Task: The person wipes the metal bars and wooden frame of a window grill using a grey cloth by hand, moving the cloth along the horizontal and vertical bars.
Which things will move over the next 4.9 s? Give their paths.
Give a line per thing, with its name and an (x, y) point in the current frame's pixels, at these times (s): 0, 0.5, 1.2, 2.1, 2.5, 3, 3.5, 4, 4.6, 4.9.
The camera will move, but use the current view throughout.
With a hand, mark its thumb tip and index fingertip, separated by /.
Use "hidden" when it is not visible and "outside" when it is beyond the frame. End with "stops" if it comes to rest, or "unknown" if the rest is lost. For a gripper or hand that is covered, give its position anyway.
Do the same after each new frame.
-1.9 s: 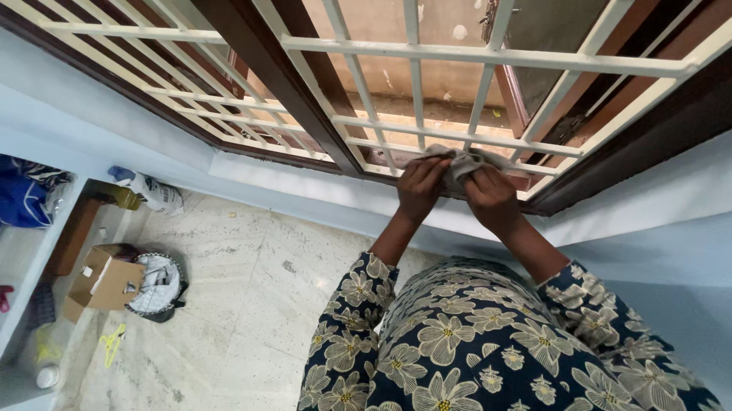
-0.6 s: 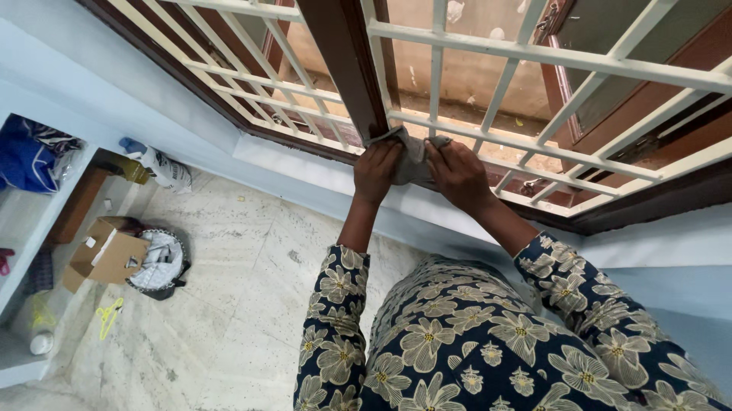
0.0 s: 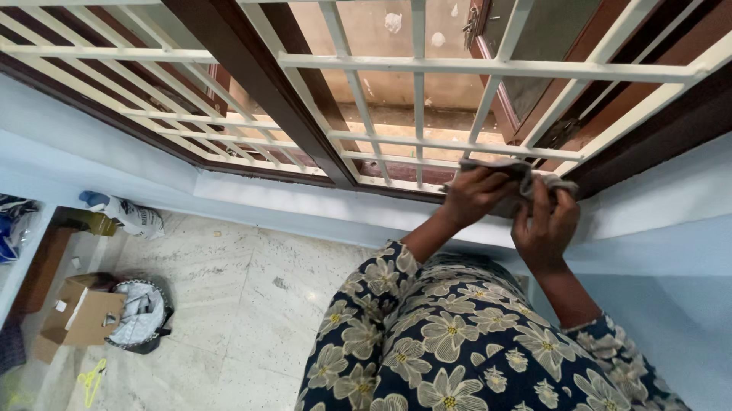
grey cloth: (522, 180) (515, 173) (389, 185) (424, 179) (401, 164) (395, 168) (437, 199) (458, 181) (469, 203) (514, 174)
left hand: (503, 190)/(516, 181) (484, 184)/(497, 168) (370, 179)/(365, 171) (425, 190)/(422, 181) (395, 178)/(385, 166) (388, 171)/(385, 161) (426, 198)/(423, 192) (446, 173)/(449, 177) (458, 199)/(456, 191) (509, 172)/(504, 156)
right hand: (525, 201)/(535, 182) (498, 186)/(501, 180) (412, 189)/(404, 181) (436, 191)/(440, 177) (409, 181)/(412, 158) (396, 171)/(395, 167) (447, 197)/(448, 189) (460, 181)/(459, 171) (474, 207)/(474, 197) (513, 175)/(513, 168)

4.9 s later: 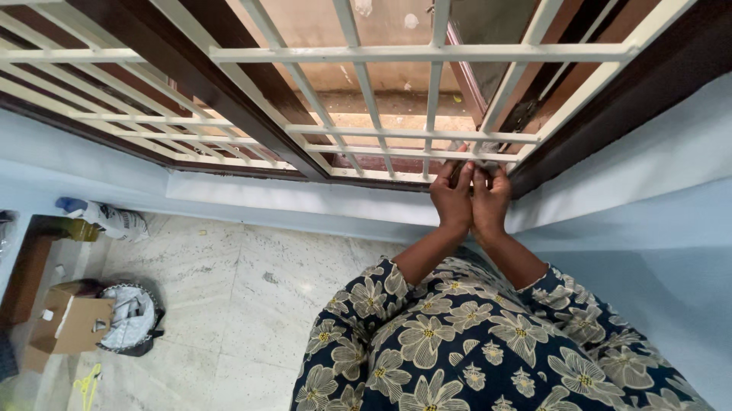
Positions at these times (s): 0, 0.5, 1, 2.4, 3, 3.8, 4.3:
grey cloth: (477, 168) (489, 175) (470, 193) (323, 136) (390, 140) (465, 161) (352, 151)
left hand: (471, 165)/(466, 150) (479, 180)/(475, 167) (470, 193)/(462, 190) (302, 140)/(301, 119) (359, 144)/(361, 134) (432, 157)/(441, 149) (333, 156)/(330, 158)
right hand: (476, 169)/(476, 161) (487, 182)/(488, 172) (471, 203)/(473, 190) (349, 145)/(332, 134) (431, 152)/(412, 140) (500, 179)/(488, 162) (385, 159)/(370, 147)

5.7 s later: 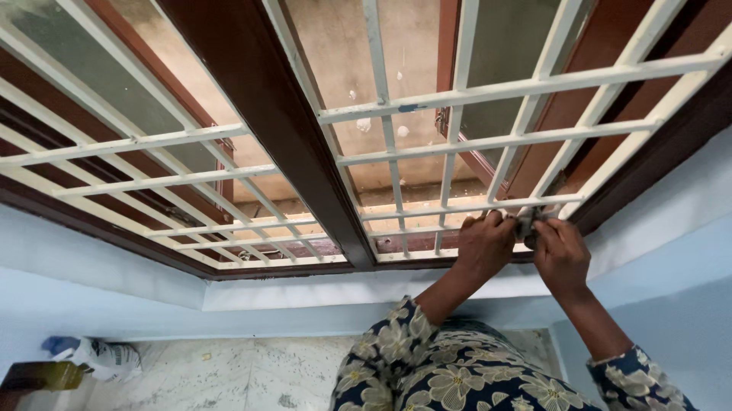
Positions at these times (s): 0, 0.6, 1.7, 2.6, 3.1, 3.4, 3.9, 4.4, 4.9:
grey cloth: (527, 223) (352, 177) (596, 160) (196, 146) (327, 243) (362, 282) (374, 291) (414, 278) (514, 262)
left hand: (512, 232)/(516, 227) (341, 198)/(337, 178) (570, 189)/(579, 169) (198, 196)/(163, 161) (309, 275)/(299, 254) (350, 306)/(342, 293) (377, 315)/(358, 298) (415, 302)/(402, 283) (498, 287)/(505, 264)
right hand: (541, 230)/(538, 221) (376, 196)/(363, 179) (585, 191)/(611, 174) (223, 185)/(207, 151) (335, 270)/(331, 245) (374, 302)/(363, 287) (399, 315)/(381, 299) (439, 301)/(423, 284) (516, 291)/(516, 276)

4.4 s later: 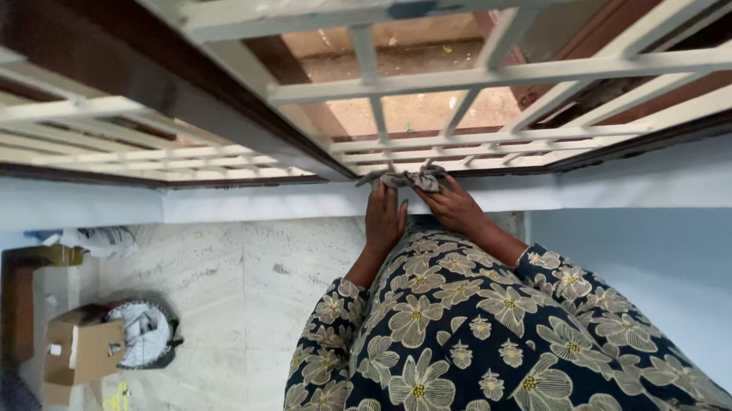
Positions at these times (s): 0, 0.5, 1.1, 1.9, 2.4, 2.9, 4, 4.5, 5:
grey cloth: (406, 179) (519, 163) (725, 54) (491, 173) (416, 152) (551, 133) (378, 180) (332, 42) (368, 124)
left hand: (407, 204)/(393, 185) (497, 190)/(509, 166) (693, 121)/outside (482, 192)/(490, 179) (386, 169)/(382, 148) (521, 152)/(533, 131) (340, 203)/(338, 193) (342, 132)/(300, 81) (365, 178)/(339, 148)
right hand: (431, 204)/(415, 186) (514, 193)/(516, 178) (642, 76)/(718, 58) (513, 192)/(510, 190) (431, 159)/(432, 158) (551, 153)/(555, 139) (408, 188)/(405, 160) (338, 97)/(357, 27) (372, 149)/(386, 118)

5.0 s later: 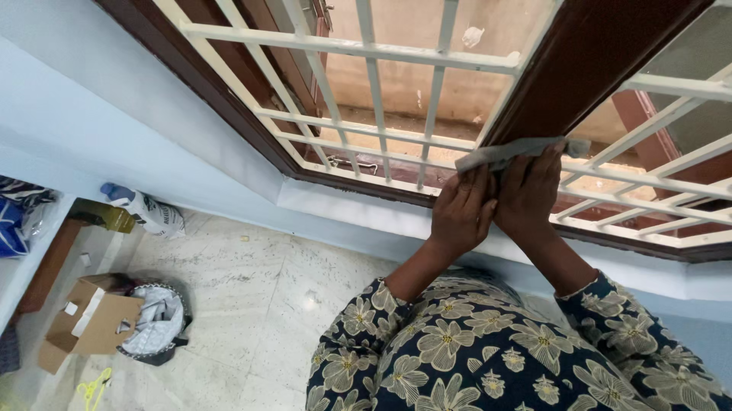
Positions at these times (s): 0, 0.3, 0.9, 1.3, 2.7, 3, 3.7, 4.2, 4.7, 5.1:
grey cloth: (509, 153) (480, 179) (432, 197) (399, 197) (289, 180) (324, 187) (335, 191) (284, 121) (361, 129) (452, 140)
left hand: (493, 200)/(480, 166) (461, 210)/(456, 183) (421, 220)/(425, 203) (393, 217)/(389, 200) (301, 180)/(293, 174) (342, 194)/(333, 191) (324, 184)/(317, 195) (292, 146)/(290, 129) (358, 144)/(358, 138) (443, 158)/(452, 147)
right hand: (491, 179)/(526, 153) (471, 203)/(489, 179) (440, 235)/(433, 214) (417, 223)/(403, 208) (319, 195)/(302, 179) (356, 205)/(340, 189) (364, 191)/(348, 184) (301, 159)/(290, 143) (379, 151)/(370, 143) (462, 157)/(459, 154)

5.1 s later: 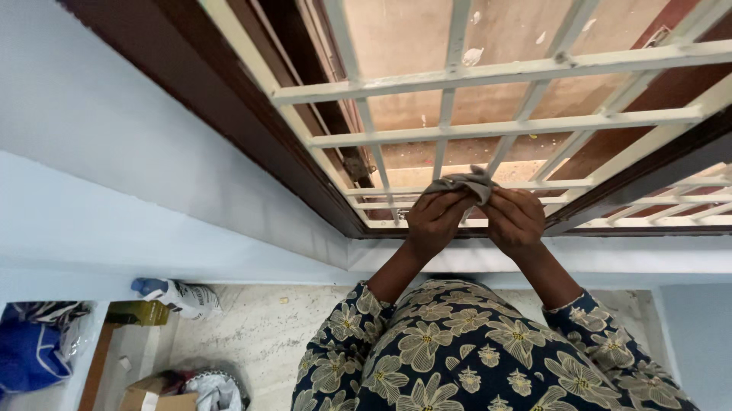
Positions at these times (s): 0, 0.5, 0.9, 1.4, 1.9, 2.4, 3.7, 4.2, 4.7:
grey cloth: (469, 186) (562, 187) (379, 120) (395, 120) (607, 115) (405, 138) (335, 214) (336, 239) (361, 243)
left hand: (463, 205)/(471, 194) (545, 212)/(565, 200) (365, 154)/(362, 155) (378, 147)/(369, 146) (583, 148)/(589, 133) (404, 170)/(401, 164) (369, 235)/(354, 220) (360, 261)/(347, 250) (377, 266)/(366, 248)
right hand: (483, 201)/(480, 199) (567, 211)/(566, 211) (407, 151)/(396, 146) (436, 134)/(422, 132) (617, 152)/(624, 139) (422, 150)/(412, 143) (342, 230)/(330, 220) (354, 250)/(341, 235) (382, 254)/(374, 242)

